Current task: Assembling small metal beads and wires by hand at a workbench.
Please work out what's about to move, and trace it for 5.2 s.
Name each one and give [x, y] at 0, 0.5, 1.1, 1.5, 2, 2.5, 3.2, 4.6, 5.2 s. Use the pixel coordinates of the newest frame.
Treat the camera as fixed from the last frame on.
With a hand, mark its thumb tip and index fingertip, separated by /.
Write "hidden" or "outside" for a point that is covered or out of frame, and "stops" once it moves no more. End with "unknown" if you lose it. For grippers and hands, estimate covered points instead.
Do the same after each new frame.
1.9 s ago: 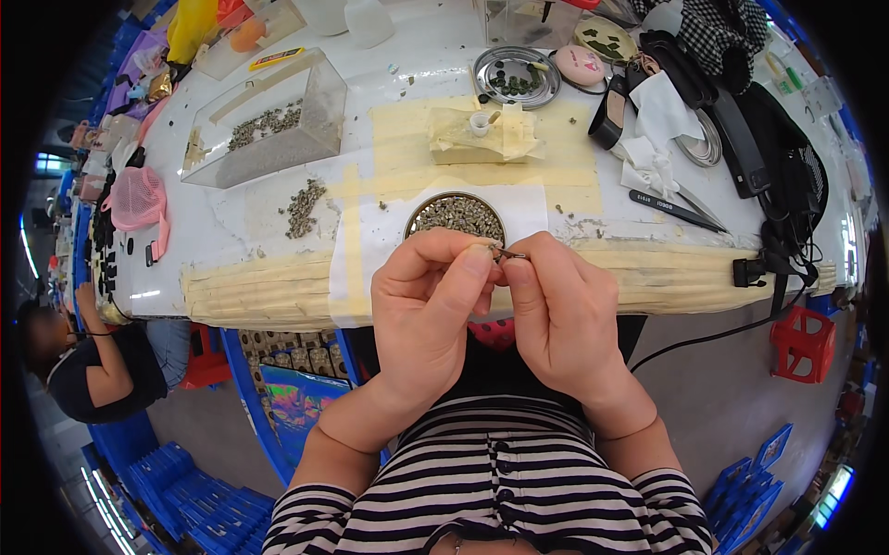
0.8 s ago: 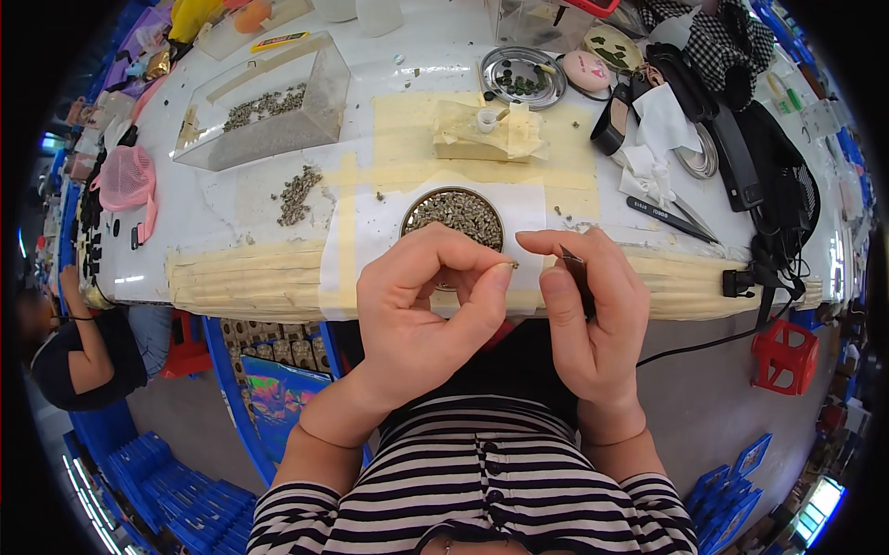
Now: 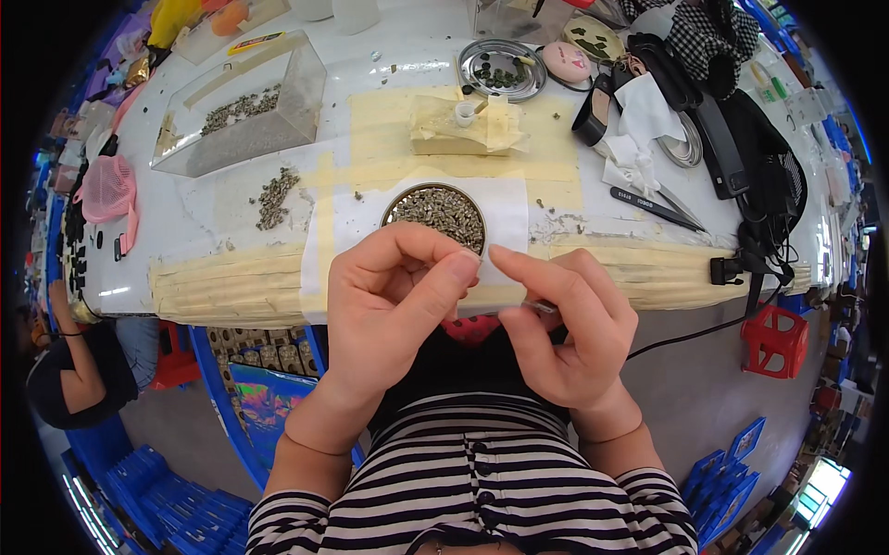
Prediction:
silver metal tweezers: [547, 312] [626, 202] [654, 242] stops
small metal bead: [479, 258] [418, 255] [440, 273] [430, 273] [413, 276] [418, 291] [422, 293] [535, 240] [527, 245]
left hand: [460, 262]/[464, 254] [408, 260]/[405, 253] [427, 275]/[430, 258] [417, 277]/[418, 260] [402, 278]/[406, 264] [409, 296]/[413, 277] [411, 294]/[411, 277] [521, 247]/[525, 228] [512, 254]/[518, 234]
right hand: [525, 293]/[520, 239] [628, 221]/[637, 191] [541, 250]/[553, 243] [587, 220]/[596, 218] [610, 228]/[619, 225] [571, 217]/[582, 217] [600, 237]/[610, 232] [545, 259]/[563, 244] [544, 259]/[562, 247]

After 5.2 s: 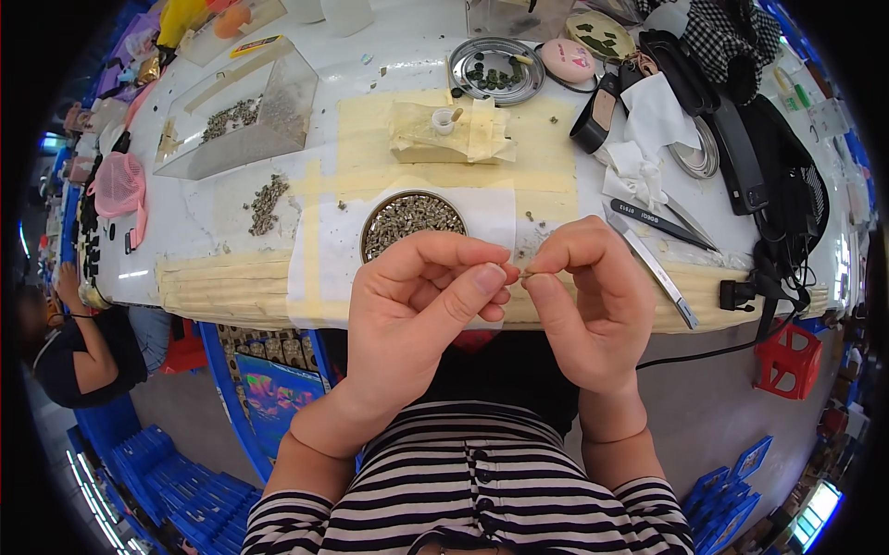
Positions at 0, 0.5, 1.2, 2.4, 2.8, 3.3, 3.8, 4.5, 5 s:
small metal bead: [503, 265] [493, 257] [495, 266] [495, 282] [498, 296] [492, 287] stops
left hand: [484, 275]/[495, 252] [471, 267]/[477, 242] [482, 275]/[493, 252] [474, 285]/[490, 265] [480, 297]/[497, 277] [479, 298]/[486, 276] stops
right hand: [525, 279]/[543, 267] [519, 266]/[529, 255] [534, 286]/[544, 266] [508, 289]/[515, 274] [499, 295]/[517, 282] [500, 288]/[515, 280] [498, 287]/[511, 280] [499, 291]/[520, 269] [500, 282]/[512, 272]

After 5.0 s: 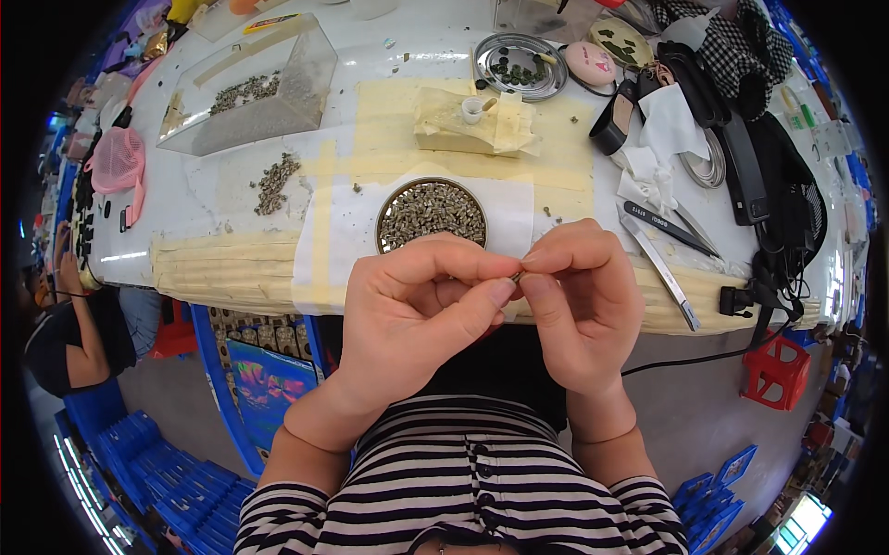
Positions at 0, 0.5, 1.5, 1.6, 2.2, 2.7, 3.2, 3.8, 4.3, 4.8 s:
small metal bead: [515, 277] [513, 275] [515, 276] [514, 276] [515, 277] [488, 306] [431, 354] [390, 329] [393, 276] [437, 252]
left hand: [495, 292]/[510, 266] [494, 287]/[507, 262] [494, 289]/[499, 271] [495, 289]/[501, 270] [498, 289]/[508, 268] [469, 316]/[479, 298] [416, 357]/[430, 341] [378, 337]/[384, 322] [383, 289]/[385, 271] [423, 266]/[424, 247]
right hand: [520, 274]/[534, 264] [519, 276]/[530, 265] [523, 274]/[533, 266] [523, 274]/[533, 266] [522, 276]/[531, 267] [501, 304]/[503, 297] [446, 353]/[438, 343] [540, 310]/[546, 300] [561, 264]/[572, 261] [541, 254]/[555, 247]

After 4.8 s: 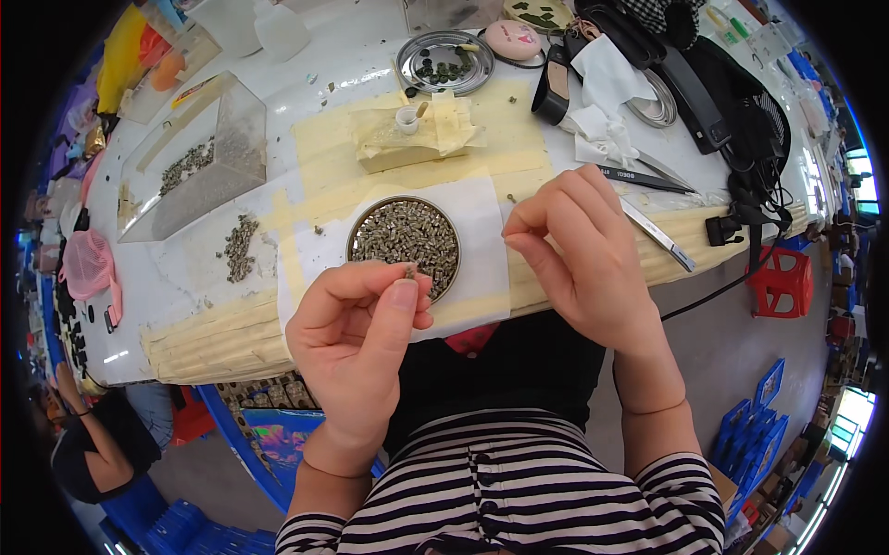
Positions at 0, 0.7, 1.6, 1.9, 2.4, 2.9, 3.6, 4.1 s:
small metal bead: [410, 272] [423, 244] [405, 254] [408, 257] [400, 247] [371, 244] [366, 237] [360, 227]
left hand: [399, 289]/[395, 271] [415, 272]/[406, 241] [395, 282]/[386, 251] [404, 285]/[390, 257] [388, 277]/[381, 248] [362, 263]/[361, 240] [366, 266]/[356, 240] [357, 255]/[350, 232]
right hand: [515, 242]/[527, 232] [438, 251]/[447, 240] [426, 261]/[427, 249] [425, 265]/[426, 253] [419, 255]/[420, 243] [409, 268]/[399, 256] [448, 201]/[443, 182] [441, 118]/[444, 102]

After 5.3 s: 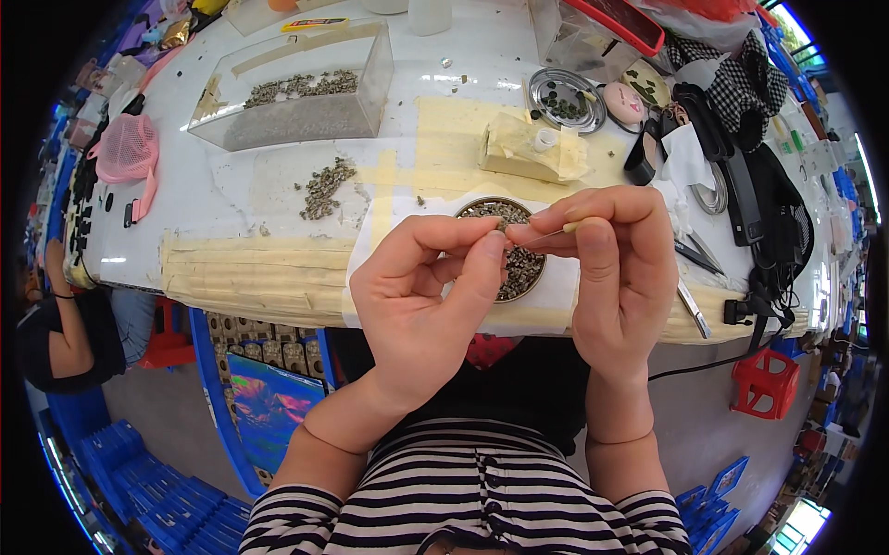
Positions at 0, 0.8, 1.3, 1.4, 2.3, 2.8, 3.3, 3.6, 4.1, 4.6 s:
small metal bead: [500, 226] [481, 218] [475, 217] [475, 217] [492, 228] [501, 234] [508, 234] [512, 243] [511, 245] [505, 248]
small metal bead: hidden hidden hidden hidden [509, 255] [534, 252] [561, 261] [572, 257] [569, 256] [564, 259]
thin wooden applicator stick: [567, 228] [570, 126] [561, 139] stops
left hand: [491, 254]/[489, 226] [475, 238]/[475, 219] [459, 233]/[467, 215] [459, 233]/[467, 215] unknown
right hand: [597, 221]/[573, 212] [596, 124]/[607, 128] [562, 190]/[574, 171] [536, 235]/[546, 218] [516, 259]/[525, 251] [532, 253]/[547, 248] [557, 264]/[569, 249] [579, 259]/[574, 245] [578, 256]/[570, 245] [574, 259]/[567, 248]

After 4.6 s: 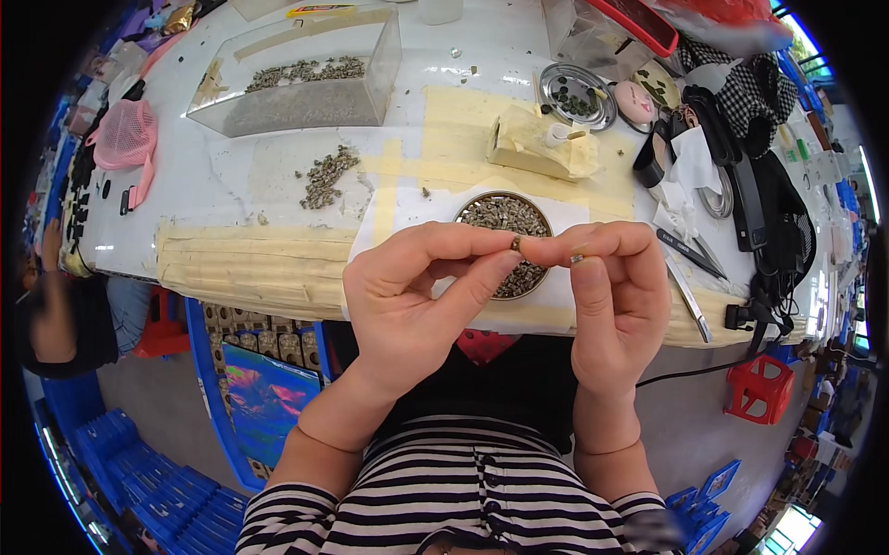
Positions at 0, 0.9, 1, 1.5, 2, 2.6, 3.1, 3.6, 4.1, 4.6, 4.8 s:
small metal bead: [576, 258] [574, 263] [571, 266] [574, 268] [574, 277] [565, 279] [574, 280] [564, 285] [581, 281] [569, 281] [562, 281]
right hand: [587, 259]/[579, 247] [579, 265]/[576, 252] [579, 265]/[578, 251] [575, 268]/[582, 253] [577, 276]/[582, 268] [562, 276]/[576, 269] [574, 278]/[583, 275] [557, 280]/[573, 274] [580, 279]/[589, 271] [573, 280]/[581, 274] [567, 280]/[573, 270]

